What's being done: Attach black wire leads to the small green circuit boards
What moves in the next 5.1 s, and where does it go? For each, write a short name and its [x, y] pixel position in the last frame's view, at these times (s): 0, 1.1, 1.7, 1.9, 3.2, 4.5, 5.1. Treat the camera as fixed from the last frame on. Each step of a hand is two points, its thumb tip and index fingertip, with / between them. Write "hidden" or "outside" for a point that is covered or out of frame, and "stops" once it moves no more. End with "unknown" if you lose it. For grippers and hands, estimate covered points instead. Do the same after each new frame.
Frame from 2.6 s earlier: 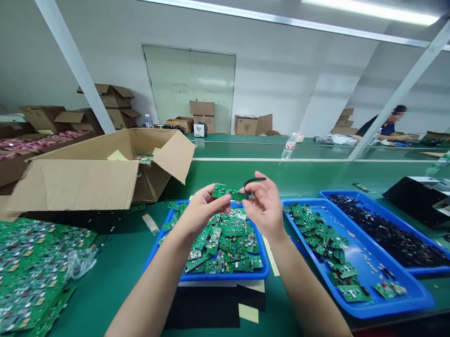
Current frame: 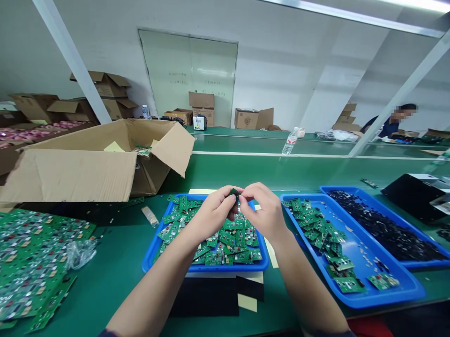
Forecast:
small green circuit board: [233, 201] [231, 200] [238, 210] [237, 209] [236, 192] [238, 202] [239, 199]
thin black strip: [236, 193] [241, 190] [248, 195] [249, 195] [247, 200] [248, 186] [250, 187]
left hand: [237, 196]/[248, 195] [236, 188]/[244, 194] [245, 197]/[241, 220] [246, 197]/[240, 224] [236, 195]/[242, 183] [241, 200]/[244, 183] [244, 212]/[242, 200]
right hand: [244, 197]/[242, 205] [249, 194]/[243, 194] [254, 193]/[249, 195] [255, 193]/[247, 193] [252, 204]/[243, 188] [255, 192]/[248, 193] [266, 191]/[275, 165]

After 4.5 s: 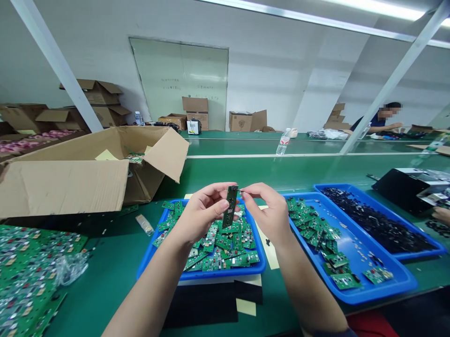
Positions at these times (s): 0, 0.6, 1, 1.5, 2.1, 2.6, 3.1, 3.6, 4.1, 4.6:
small green circuit board: [230, 206] [232, 203] [229, 202] [230, 201] [228, 197] [230, 197] [228, 197] [231, 198] [234, 202] [236, 206]
thin black strip: [240, 190] [241, 191] [248, 193] [243, 200] [238, 200] [241, 201] [239, 203] [240, 200] [240, 199] [237, 197]
left hand: [232, 204]/[236, 187] [236, 216]/[235, 204] [236, 212]/[240, 197] [234, 210]/[238, 195] [230, 204]/[232, 189] [231, 202]/[234, 189] [227, 204]/[233, 188] [232, 207]/[236, 190] [236, 214]/[240, 197] [237, 201]/[242, 184]
right hand: [247, 195]/[240, 197] [257, 194]/[264, 168] [248, 200]/[246, 203] [248, 205]/[241, 205] [249, 193]/[248, 202] [241, 205]/[242, 213] [240, 205]/[237, 213] [239, 207]/[240, 219] [237, 207]/[240, 216] [246, 196]/[252, 185]

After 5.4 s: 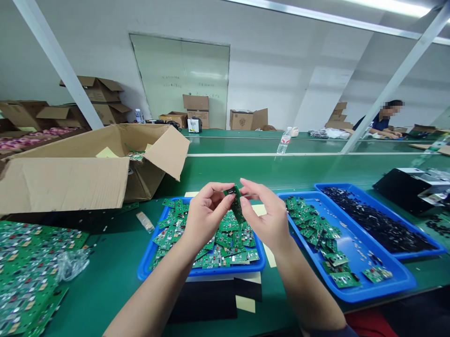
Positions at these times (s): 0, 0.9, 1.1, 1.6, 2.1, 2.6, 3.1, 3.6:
small green circuit board: [236, 204] [236, 205] [237, 202] [244, 215] [242, 212] [237, 200] [235, 197] [242, 209]
thin black strip: [231, 191] hidden hidden [233, 203] [237, 203] [236, 200] [234, 197] [238, 196]
left hand: [235, 198]/[234, 189] [229, 193]/[233, 191] [230, 193]/[235, 189] [238, 218]/[241, 192] [242, 219]/[243, 195] [243, 212]/[238, 193] [240, 209]/[235, 186] [240, 206]/[246, 188]
right hand: [244, 199]/[237, 183] [242, 205]/[230, 202] [243, 204]/[231, 199] [249, 211]/[240, 196] [247, 209]/[238, 207] [247, 208]/[241, 211] [242, 206]/[238, 201] [246, 200]/[243, 201]

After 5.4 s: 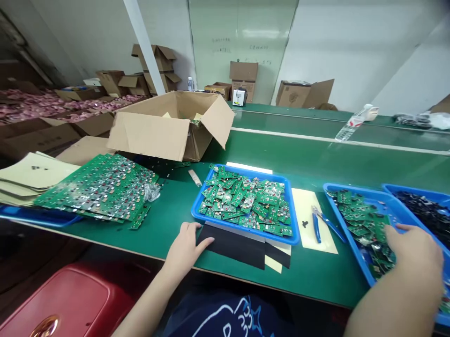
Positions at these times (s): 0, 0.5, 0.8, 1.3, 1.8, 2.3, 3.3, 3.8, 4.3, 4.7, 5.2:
black strip sheet with yellow backing: [231, 246] [231, 246] [235, 246] [237, 252] [238, 251] [198, 243] [227, 235] stops
thin black strip: hidden hidden hidden hidden hidden [313, 220] [301, 181] [303, 173] [305, 160] [299, 178] [296, 180]
small green circuit board: hidden hidden hidden hidden hidden hidden hidden [224, 160] [267, 158] [273, 163] [267, 159]
left hand: [208, 236]/[201, 229] [208, 233]/[206, 229] [210, 237]/[206, 226] [213, 239]/[210, 239] [211, 242]/[209, 241] [169, 244]/[171, 245] [225, 173]/[216, 173] [222, 166]/[222, 164] [272, 162]/[266, 162] [280, 150]/[274, 155] [287, 161]/[277, 160]
right hand: [382, 221]/[379, 219] [264, 225]/[261, 215] [222, 252]/[217, 236] [221, 245]/[214, 232] [214, 240]/[210, 245] [325, 221]/[326, 220] [306, 164]/[316, 156] [307, 162]/[310, 153] [295, 172]/[305, 153] [300, 174]/[303, 158] [299, 170]/[297, 152]

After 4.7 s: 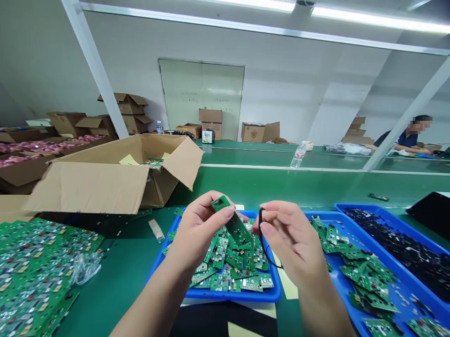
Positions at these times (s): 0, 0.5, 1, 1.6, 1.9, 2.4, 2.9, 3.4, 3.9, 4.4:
thin black strip: [261, 234] [259, 235] [265, 229] [265, 227] [265, 227] [265, 228] [270, 227] [258, 238] [258, 230] [245, 196]
small green circuit board: [232, 222] [229, 214] [238, 219] [240, 227] [241, 222] [240, 234] [240, 227] [235, 223] [227, 217] [192, 203]
left hand: [236, 207]/[233, 211] [246, 215]/[239, 213] [248, 220]/[258, 221] [247, 213]/[257, 217] [247, 215]/[257, 231] [250, 220]/[261, 237] [249, 211]/[259, 215] [241, 203]/[252, 203] [229, 196]/[241, 194] [190, 183]/[207, 179]
right hand: [262, 227]/[260, 211] [260, 222]/[254, 205] [255, 227]/[252, 193] [256, 222]/[245, 194] [256, 221]/[243, 195] [256, 223]/[241, 199] [260, 219]/[248, 194] [270, 214]/[263, 203] [257, 224]/[246, 211] [287, 203]/[281, 203]

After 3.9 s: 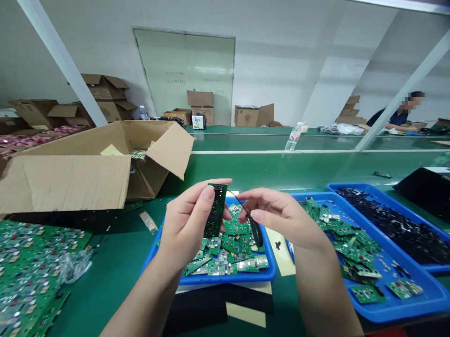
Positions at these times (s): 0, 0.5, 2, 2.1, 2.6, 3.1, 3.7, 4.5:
thin black strip: [251, 221] [236, 185] [271, 200] [258, 193] [263, 189] [259, 217] [248, 258] [241, 203]
small green circuit board: [214, 211] [170, 199] [239, 211] [243, 197] [249, 210] [220, 196] [218, 199] [238, 203]
left hand: [215, 186]/[230, 183] [165, 174]/[188, 168] [240, 210]/[252, 218] [237, 209]/[253, 194] [246, 220]/[258, 193] [222, 203]/[228, 183] [225, 210]/[242, 200] [243, 218]/[248, 194]
right hand: [250, 215]/[237, 201] [281, 189]/[275, 190] [294, 192]/[292, 174] [295, 197]/[284, 196] [261, 209]/[253, 211] [297, 203]/[305, 183] [242, 228]/[237, 241] [240, 208]/[241, 219]

